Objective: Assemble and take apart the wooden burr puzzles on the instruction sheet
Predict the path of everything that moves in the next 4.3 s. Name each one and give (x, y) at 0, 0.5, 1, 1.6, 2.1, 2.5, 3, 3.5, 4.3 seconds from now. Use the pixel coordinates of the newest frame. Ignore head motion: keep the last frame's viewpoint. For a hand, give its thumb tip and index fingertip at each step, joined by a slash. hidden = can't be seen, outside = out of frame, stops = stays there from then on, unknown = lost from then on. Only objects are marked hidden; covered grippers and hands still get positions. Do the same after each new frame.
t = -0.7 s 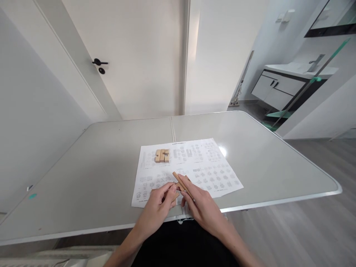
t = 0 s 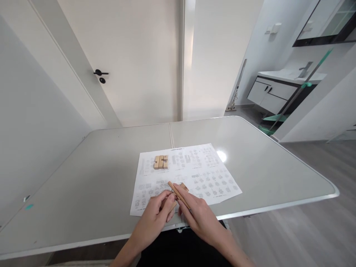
dark wooden slotted slat: (179, 191) (177, 192) (171, 195) (157, 188) (157, 189) (157, 189) (171, 199) stops
dark wooden notched slat: (177, 193) (175, 195) (168, 190) (158, 182) (156, 186) (157, 186) (166, 189) stops
dark wooden notched slat: hidden hidden hidden (168, 200) (168, 199) (184, 187) (182, 192) (183, 191) (175, 197)
left hand: (176, 194)/(174, 209) (176, 196)/(173, 210) (171, 193)/(170, 205) (158, 185)/(161, 194) (157, 192)/(162, 193) (157, 192)/(163, 191) (171, 194)/(177, 203) (169, 194)/(172, 206) (170, 201)/(170, 217)
right hand: (180, 204)/(171, 183) (179, 205)/(167, 185) (173, 199)/(161, 182) (177, 201)/(172, 180) (171, 203)/(166, 195) (190, 190)/(186, 191) (191, 192)/(186, 192) (189, 191)/(182, 192) (184, 197)/(180, 196)

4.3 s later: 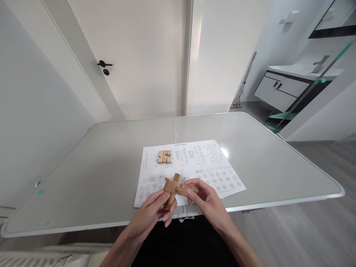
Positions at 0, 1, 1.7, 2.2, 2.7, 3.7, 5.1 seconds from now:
dark wooden slotted slat: (174, 191) (182, 187) (208, 179) (212, 150) (214, 143) (218, 149) (218, 149)
dark wooden notched slat: (177, 188) (184, 187) (202, 185) (209, 152) (214, 143) (218, 149) (218, 149)
pale notched wooden block: (160, 157) (160, 157) (160, 157) hidden hidden (159, 167) (181, 197)
pale notched wooden block: (165, 156) (165, 156) (165, 156) (165, 156) (164, 157) (165, 171) (169, 170)
pale notched wooden block: (169, 156) (169, 156) (169, 156) (169, 156) (169, 156) (176, 171) (185, 188)
left hand: (173, 191)/(173, 207) (177, 181)/(179, 174) (192, 172)/(194, 168) (173, 153)/(170, 150) (173, 164)/(171, 150) (164, 172)/(165, 161) (187, 213)/(186, 178)
right hand: (187, 189)/(183, 187) (193, 192)/(192, 195) (207, 189)/(208, 193) (213, 158)/(211, 162) (215, 145)/(218, 148) (174, 179)/(174, 167) (183, 193)/(186, 195)

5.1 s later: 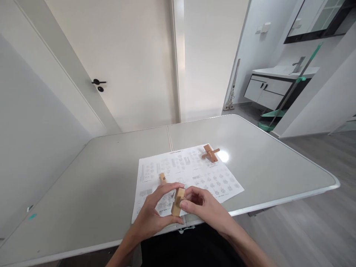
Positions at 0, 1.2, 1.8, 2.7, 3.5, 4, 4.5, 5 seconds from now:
pale notched wooden block: (176, 207) (175, 201) (178, 204) (153, 185) (149, 183) stops
pale notched wooden block: (163, 179) (163, 179) (163, 179) (163, 179) (176, 189) (187, 184) stops
pale notched wooden block: (180, 197) (176, 192) (178, 197) (191, 193) (194, 191) (200, 184) (189, 184) (189, 185)
left hand: (184, 224)/(180, 187) (169, 205)/(173, 183) (184, 221)/(176, 187) (157, 192)/(152, 175) (181, 199)/(177, 178) (190, 197)/(187, 175) (187, 197)/(188, 175) (187, 197)/(187, 177)
right hand: (178, 202)/(182, 204) (182, 195)/(175, 198) (184, 200)/(180, 203) (196, 196)/(193, 199) (199, 191)/(197, 195) (205, 185)/(200, 184) (193, 187)/(191, 183) (192, 191)/(192, 187)

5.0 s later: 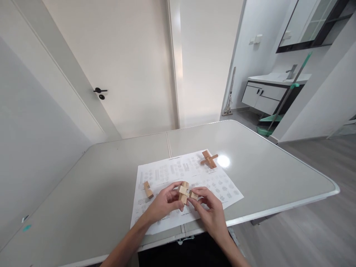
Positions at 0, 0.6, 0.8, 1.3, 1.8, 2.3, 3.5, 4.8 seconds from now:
pale notched wooden block: (149, 190) (149, 190) (149, 190) (149, 190) (149, 190) (149, 190) hidden (168, 168)
pale notched wooden block: (185, 194) (182, 196) (182, 195) (183, 197) (180, 191) (184, 192) (156, 173) (158, 172)
pale notched wooden block: (188, 193) (184, 193) (184, 193) (185, 194) (181, 196) (183, 194) (154, 175) (159, 170)
left hand: (187, 205)/(187, 184) (187, 205)/(189, 192) (185, 202)/(188, 190) (187, 206)/(189, 191) (183, 202)/(184, 183) (183, 197)/(190, 194) (153, 175)/(157, 179) (154, 165)/(161, 165)
right hand: (192, 199)/(192, 195) (195, 204)/(188, 199) (192, 207)/(186, 198) (194, 204)/(192, 197) (193, 202)/(188, 195) (187, 204)/(189, 201) (182, 201)/(185, 194) (168, 170)/(168, 161)

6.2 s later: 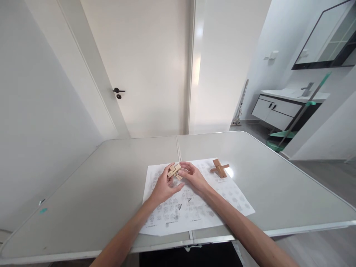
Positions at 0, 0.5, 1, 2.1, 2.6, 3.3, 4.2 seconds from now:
pale notched wooden block: (178, 173) (178, 176) (178, 175) (176, 175) (177, 178) (209, 160) (209, 160)
pale notched wooden block: (175, 169) (175, 173) (175, 174) (173, 174) (175, 178) (208, 160) (208, 160)
pale notched wooden block: (174, 170) (174, 173) (174, 175) (172, 174) (175, 178) (208, 160) (208, 160)
left hand: (183, 182)/(177, 165) (181, 182)/(177, 167) (180, 182)/(179, 167) (181, 181)/(178, 167) (182, 184)/(181, 168) (174, 172)/(172, 167) (175, 173)/(174, 172)
right hand: (179, 173)/(180, 164) (181, 173)/(180, 165) (179, 176)/(179, 167) (180, 173)/(176, 168) (180, 171)/(183, 179) (195, 157)/(195, 164) (183, 166)/(186, 172)

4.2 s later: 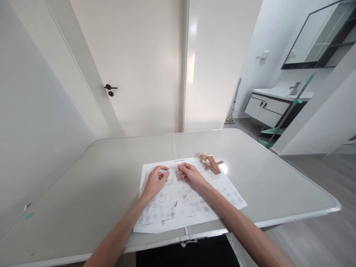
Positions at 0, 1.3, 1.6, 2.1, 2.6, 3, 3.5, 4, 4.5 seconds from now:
left hand: (170, 171)/(169, 171) (170, 171)/(170, 173) (169, 169)/(169, 172) (164, 167)/(163, 170) (139, 164)/(138, 166) (144, 168)/(143, 168) (148, 173)/(147, 171) stops
right hand: (178, 165)/(181, 170) (179, 163)/(181, 171) (183, 162)/(183, 171) (210, 156)/(210, 163) (230, 149)/(227, 156) (221, 152)/(224, 160) (219, 157)/(220, 160) (217, 159)/(219, 158) (217, 159)/(219, 159)

